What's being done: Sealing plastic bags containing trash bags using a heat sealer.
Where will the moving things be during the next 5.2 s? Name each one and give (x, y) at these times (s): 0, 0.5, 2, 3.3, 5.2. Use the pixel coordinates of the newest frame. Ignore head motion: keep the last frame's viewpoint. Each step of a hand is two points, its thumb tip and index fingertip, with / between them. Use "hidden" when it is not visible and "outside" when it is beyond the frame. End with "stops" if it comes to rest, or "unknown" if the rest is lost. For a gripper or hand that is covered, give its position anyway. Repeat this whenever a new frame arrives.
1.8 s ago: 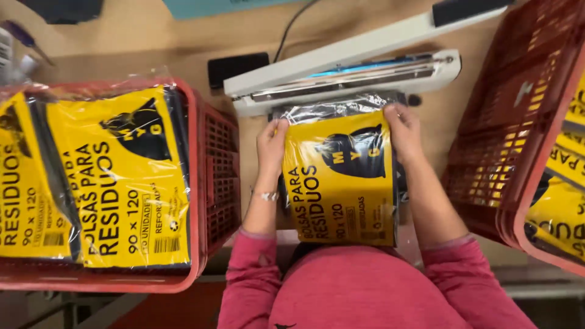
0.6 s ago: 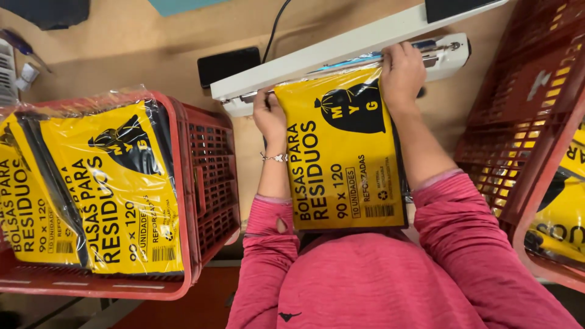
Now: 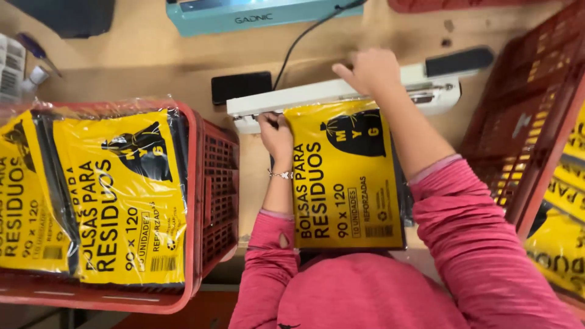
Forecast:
white heat sealer: (346, 94) (330, 98) (329, 95) (341, 87) (341, 87)
yellow pack of trash bags: (346, 174) (342, 176) (346, 173) (328, 165) hidden
left hand: (280, 119)/(275, 119) (292, 136)/(277, 132) (298, 143)/(282, 139) (275, 207)/(271, 197) (323, 236)/(324, 236)
right hand: (337, 65)/(361, 66) (327, 84)/(354, 79) (329, 79)/(353, 75) (348, 148)/(350, 123) unknown

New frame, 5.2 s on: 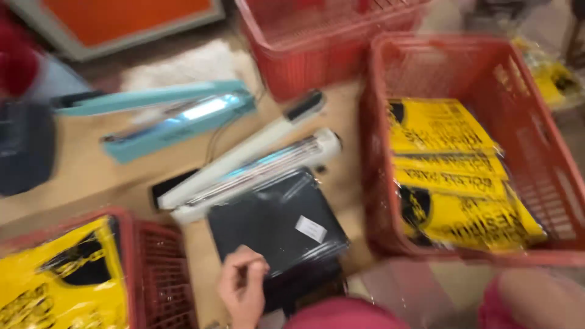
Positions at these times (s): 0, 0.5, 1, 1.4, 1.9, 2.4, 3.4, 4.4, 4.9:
yellow pack of trash bags: (437, 126) (430, 116) (451, 58) (314, 101) (270, 225) (288, 232) (285, 226) (260, 220) (260, 220)
left hand: (259, 264)/(257, 262) (258, 269)/(257, 266) (328, 217)/(325, 205) (296, 148)/(275, 127) (232, 224)/(223, 211) (231, 204)/(231, 205) (220, 196)/(217, 199) (236, 211)/(226, 215) (239, 214)/(228, 217)

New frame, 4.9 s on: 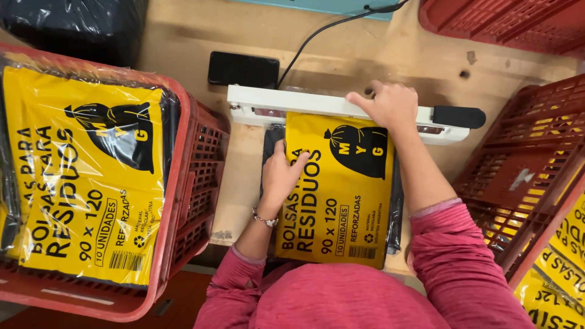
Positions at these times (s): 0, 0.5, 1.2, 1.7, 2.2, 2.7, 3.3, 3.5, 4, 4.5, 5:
white heat sealer: (347, 110) (348, 110) (355, 107) (362, 114) stops
yellow pack of trash bags: (335, 188) (336, 188) (339, 186) (328, 203) (73, 129) (108, 197) stops
yellow pack of trash bags: outside outside outside outside outside (567, 205) outside (454, 226) (346, 218) (347, 206) (357, 200)
left hand: (303, 152)/(284, 142) (305, 154)/(286, 144) (302, 162)/(289, 153) (282, 205)/(279, 190) (159, 243)/(162, 239) (276, 251)/(257, 224) outside (425, 200)/(404, 160) (314, 170)/(301, 153) (298, 139)/(298, 144) (304, 135)/(300, 135)
right hand: (349, 96)/(369, 96) (350, 96)/(369, 97) (350, 90)/(368, 90) (378, 173)/(392, 136) (211, 175)/(216, 134) (530, 221)/(539, 202) (584, 280)/outside (534, 309)/outside (399, 179)/(405, 174) (407, 136)/(408, 137) (418, 126)/(422, 127)

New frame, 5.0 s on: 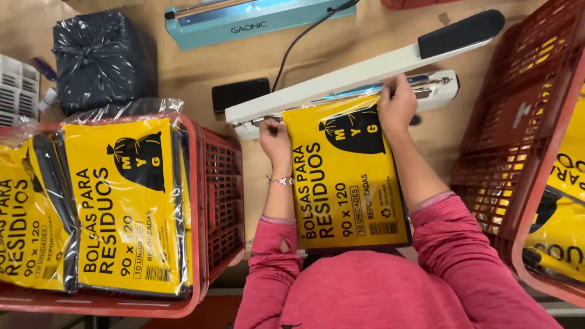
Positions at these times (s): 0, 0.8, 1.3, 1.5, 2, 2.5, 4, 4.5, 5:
white heat sealer: (340, 90) (336, 93) (326, 100) (325, 102) (324, 103) (320, 101) (325, 141) stops
yellow pack of trash bags: (346, 172) (345, 173) (336, 176) (335, 177) (339, 174) (339, 176) (323, 179) (8, 219) (8, 219)
left hand: (282, 123)/(278, 124) (280, 122)/(277, 126) (296, 147)/(283, 145) (304, 175)/(288, 169) (289, 186)/(288, 194) (298, 176)/(286, 171) (248, 263)/(231, 247) outside (200, 219)/(212, 219)
right hand: (385, 86)/(386, 85) (333, 58)/(358, 60) (326, 81)/(353, 82) (326, 87)/(350, 84) (329, 88)/(353, 80) (327, 87)/(350, 83) (333, 156)/(331, 136) (82, 217)/(80, 190) (536, 156)/(542, 142)

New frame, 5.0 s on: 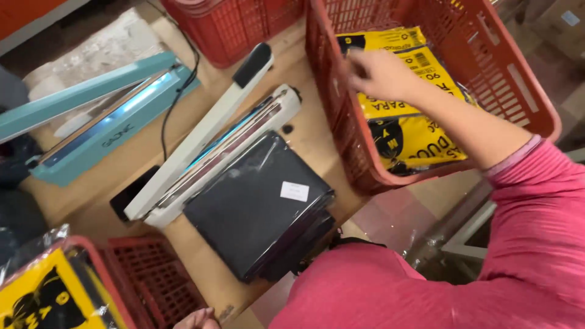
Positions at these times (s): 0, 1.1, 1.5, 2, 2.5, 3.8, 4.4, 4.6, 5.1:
white heat sealer: (210, 151) (210, 151) (210, 151) (210, 151) (210, 151) (204, 137) (220, 144) (220, 143) (222, 139)
yellow pack of trash bags: (409, 84) (268, 71) (268, 207) (286, 200) (288, 201) (282, 191) (278, 195) (272, 194) (272, 194)
left hand: (194, 307)/(207, 302) (290, 161)/(253, 128) (223, 200)/(218, 197) (218, 188)/(220, 190) (214, 189)/(217, 190) (208, 187)/(205, 188) (205, 190)/(202, 194) (202, 193)/(197, 197) (138, 181)/(136, 177)
right hand: (352, 91)/(349, 82) (268, 174)/(266, 142) (255, 149)/(255, 123) (278, 143)/(278, 137) (283, 132)/(283, 130) (208, 116)/(226, 108) (225, 132)/(246, 123) stops

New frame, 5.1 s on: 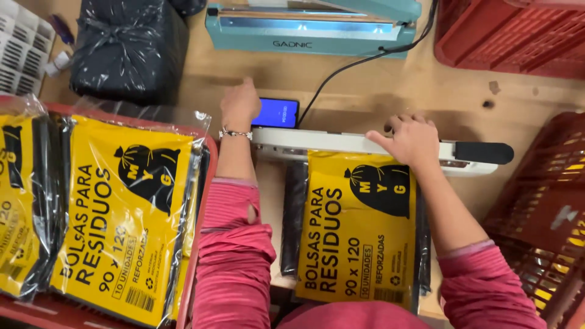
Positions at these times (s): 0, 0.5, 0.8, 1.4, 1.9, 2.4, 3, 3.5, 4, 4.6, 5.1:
white heat sealer: (370, 148) (379, 141) (381, 142) (380, 147) (375, 170) (406, 199) stops
yellow pack of trash bags: (358, 228) (358, 228) (358, 228) (358, 228) (364, 237) (370, 246) (288, 288) (72, 187) (106, 158) stops
yellow pack of trash bags: outside outside outside outside outside outside outside outside (561, 313) outside outside
left hand: (249, 97)/(248, 88) (262, 100)/(254, 104) (259, 102)/(251, 109) (267, 173)/(263, 159) (335, 208)/(307, 192) (333, 239)/(328, 227) outside (166, 289)/(146, 272) (245, 303)/(230, 275) outside (535, 311)/(504, 245)
right hand: (369, 132)/(390, 133) (367, 131)/(390, 129) (367, 131)/(391, 128) (368, 131)/(390, 129) (399, 126)/(406, 126) (407, 230)/(419, 215) (357, 272)/(351, 243) (286, 261)/(285, 244) (543, 278)/(545, 248) outside unknown

